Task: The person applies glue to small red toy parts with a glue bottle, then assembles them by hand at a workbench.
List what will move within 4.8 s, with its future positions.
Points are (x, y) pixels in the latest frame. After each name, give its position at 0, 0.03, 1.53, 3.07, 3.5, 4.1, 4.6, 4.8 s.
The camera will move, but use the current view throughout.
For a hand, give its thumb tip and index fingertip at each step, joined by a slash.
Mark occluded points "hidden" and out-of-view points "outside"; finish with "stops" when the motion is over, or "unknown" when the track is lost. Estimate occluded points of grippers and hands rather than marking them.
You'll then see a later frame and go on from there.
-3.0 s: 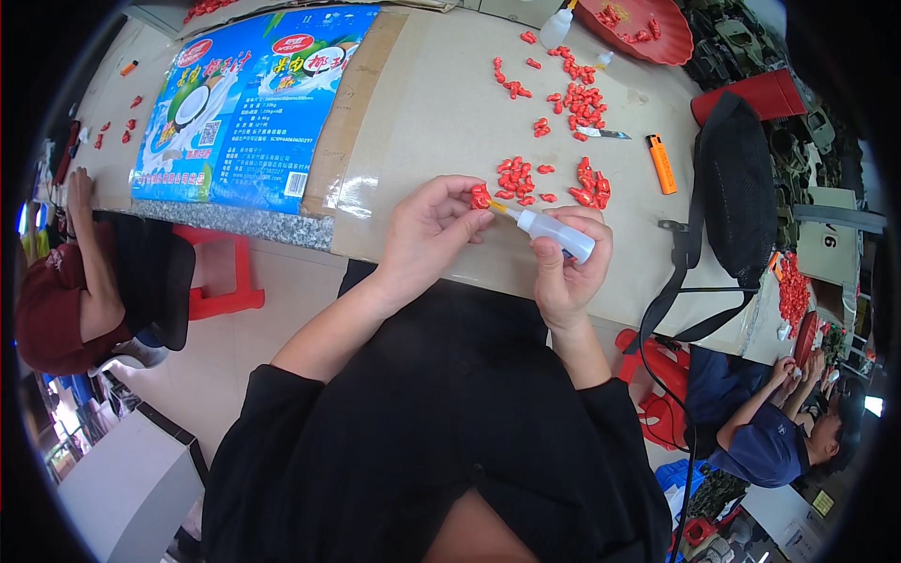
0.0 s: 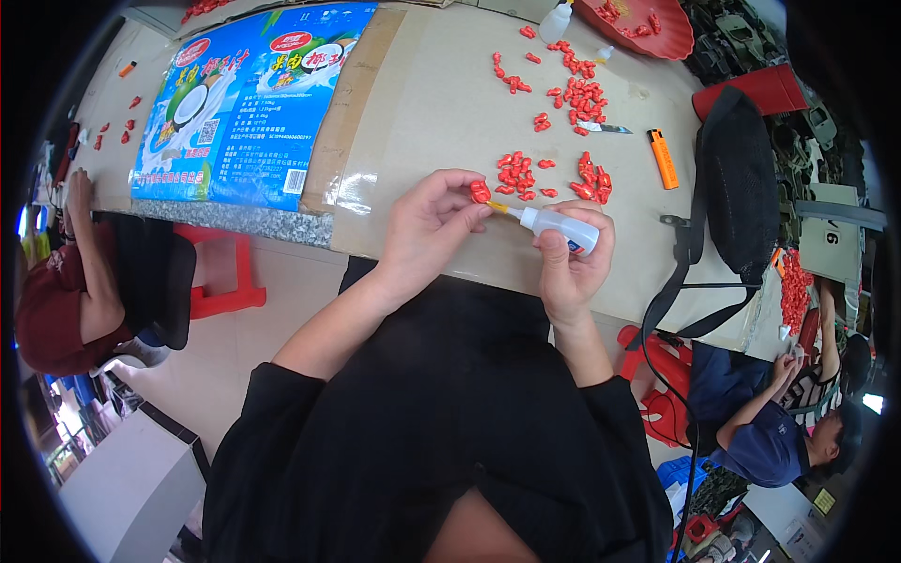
glue bottle with yellow nozzle: (560, 229) (560, 230) (619, 216) (531, 204) (601, 227) (641, 238) (616, 232) (611, 238)
red toy body: (480, 191) (480, 192) (478, 195) (473, 223) (479, 218) (482, 218) (485, 218) (490, 220)
left hand: (487, 211)/(484, 183) (487, 211)/(484, 183) (480, 212)/(477, 183) (463, 240)/(480, 212) (469, 233)/(485, 206) unknown
right hand: (548, 233)/(569, 215) (548, 233)/(569, 215) (628, 236)/(623, 199) (523, 206)/(520, 189) (562, 219)/(565, 206) (613, 226)/(617, 220) (591, 225)/(597, 217) (582, 225)/(579, 219)

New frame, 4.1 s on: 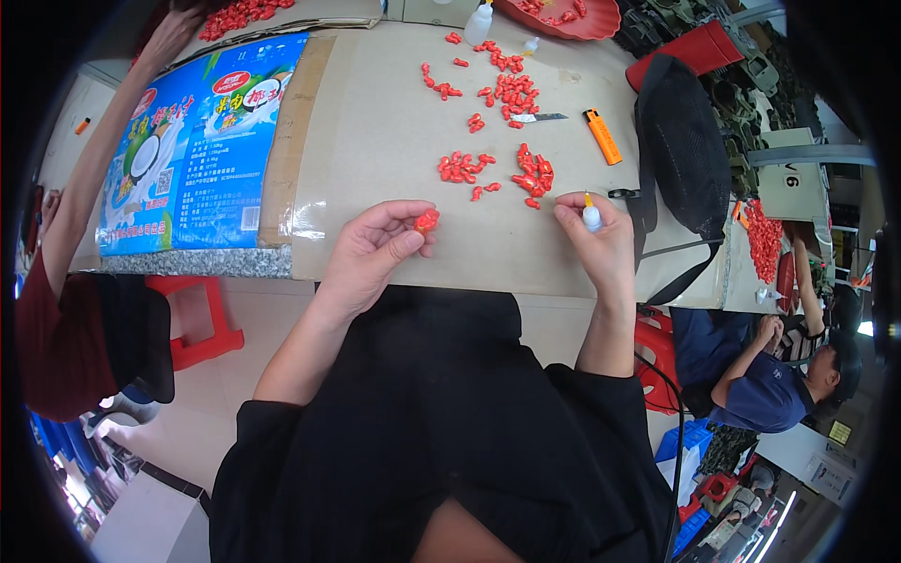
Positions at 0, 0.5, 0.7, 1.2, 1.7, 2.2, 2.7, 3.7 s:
glue bottle with yellow nozzle: (591, 217) (565, 216) (559, 222) (521, 239) (512, 254) (511, 259) (503, 256) (499, 252)
red toy body: (430, 225) (433, 225) (437, 225) (445, 232) (443, 242) (445, 246) (446, 246) (442, 238)
small red toy limb: (532, 203) (531, 204) (520, 209) (479, 227) (458, 245) (459, 248) (456, 248) (453, 242)
right hand: (562, 211)/(565, 204) (540, 213)/(545, 205) (528, 214)/(525, 209) (492, 232)/(489, 224) (471, 251)/(474, 245) (471, 256)/(477, 250) (465, 255)/(469, 251) (464, 248)/(467, 244)

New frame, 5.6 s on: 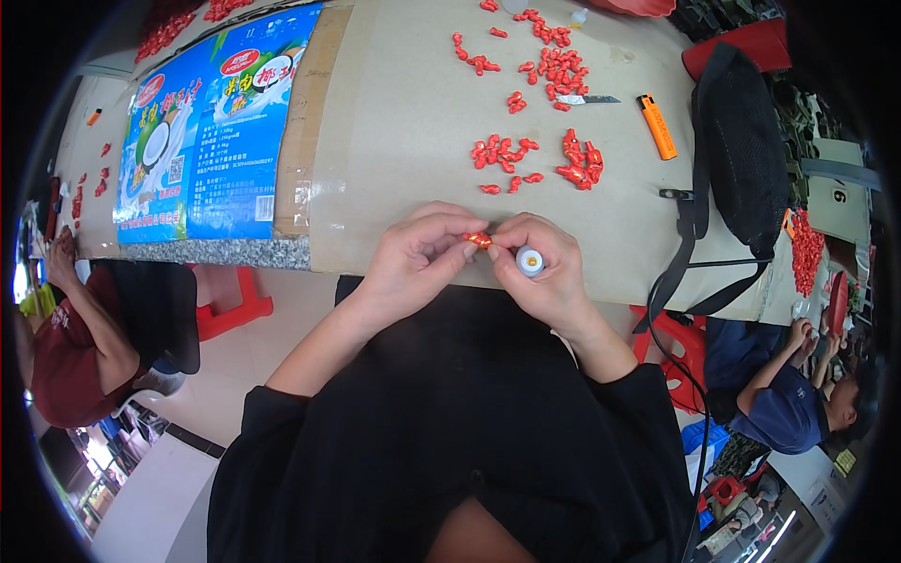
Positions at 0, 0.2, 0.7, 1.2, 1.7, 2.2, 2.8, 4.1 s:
glue bottle with yellow nozzle: (529, 260) (529, 261) (530, 259) (530, 259) (542, 225) (533, 216) stops
red toy body: (477, 239) (477, 240) (478, 239) (479, 239) (477, 223) (471, 218) stops
right hand: (499, 256)/(502, 250) (499, 256)/(503, 250) (498, 255)/(503, 249) (497, 252)/(503, 249) (499, 224)/(499, 225) (491, 221)/(490, 227) (489, 229)/(489, 234) (486, 231)/(485, 235)

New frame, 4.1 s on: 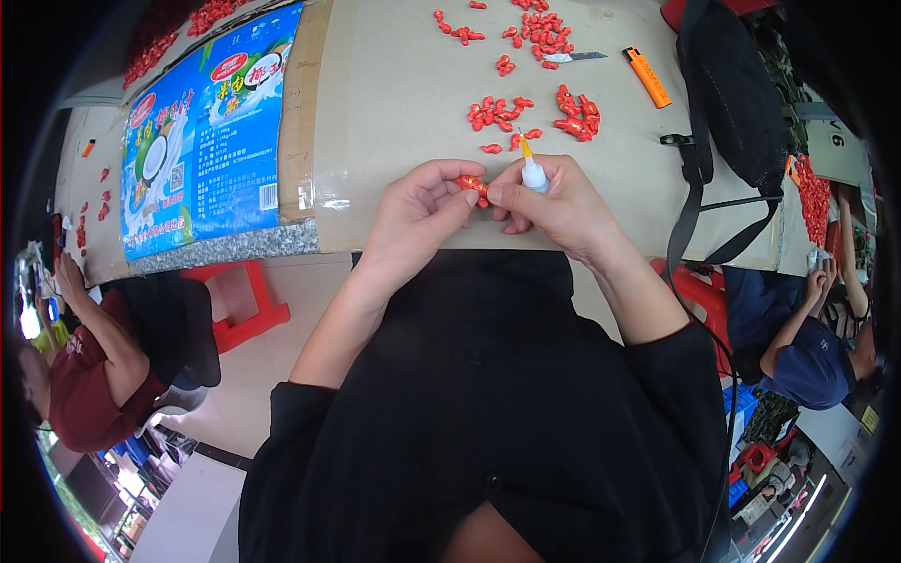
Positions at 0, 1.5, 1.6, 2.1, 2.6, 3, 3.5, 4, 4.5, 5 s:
glue bottle with yellow nozzle: (534, 176) (546, 190) (545, 190) (585, 185) (651, 162) (663, 186) (657, 193) (667, 197) (674, 190) (686, 192)
red toy body: (473, 186) (482, 190) (482, 189) (519, 167) (577, 143) hidden hidden hidden hidden hidden
small red toy limb: (483, 200) (497, 194) (496, 193) (532, 172) hidden hidden hidden hidden hidden hidden
bunch of assembled red toys: (577, 114) (577, 114) (577, 114) (577, 114) (577, 114) (585, 61) (589, 14) hidden hidden hidden
bunch of red toy bodies: (100, 204) (100, 204) (100, 204) (100, 204) (100, 204) (100, 204) (100, 204) (100, 204) (100, 204) (108, 186)
left hand: (475, 197)/(484, 175) (471, 199)/(478, 182) (472, 198)/(477, 179) (473, 199)/(478, 173) (508, 179)/(515, 154) (599, 148)/(592, 109) (604, 28)/(596, 29) outside (251, 72)/(249, 63) (118, 166)/(102, 183)
right hand: (492, 192)/(492, 198) (500, 201)/(502, 187) (501, 201)/(502, 186) (540, 184)/(542, 174) (620, 145)/(623, 140) (636, 164)/(636, 161) (630, 175)/(632, 171) (640, 176)/(642, 176) (656, 167)/(655, 167) (677, 169)/(673, 170)

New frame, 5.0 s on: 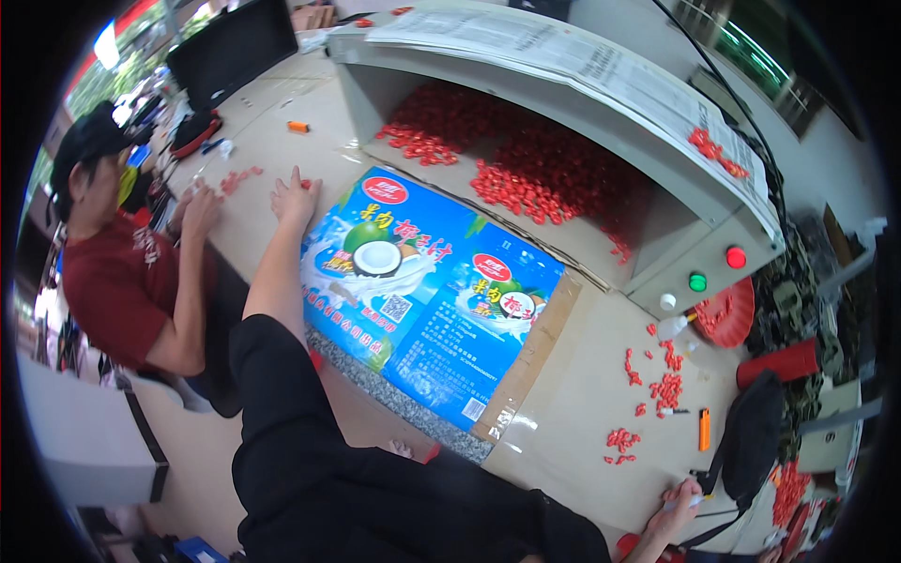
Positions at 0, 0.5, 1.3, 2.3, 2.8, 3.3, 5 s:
glue bottle with yellow nozzle: (690, 500) (689, 497) (680, 493) (643, 474) (631, 476) (639, 473) (638, 481)
bunch of red toy bodies: (304, 184) (382, 243) (583, 397) (593, 411) stops
red toy body: hidden hidden hidden (568, 421) (602, 476) (596, 454) (597, 448)
left hand: (322, 181)/(297, 170) (317, 188)/(307, 190) (582, 390)/(581, 382) (564, 432)/(572, 416) (596, 470)/(605, 457) (596, 467)/(604, 443) (595, 459)/(603, 438)
right hand: (691, 485)/(689, 485) (685, 482)/(683, 483) (673, 479)/(673, 477) (644, 478)/(647, 454) (640, 482)/(636, 455) (652, 480)/(647, 451) (628, 487)/(646, 472)

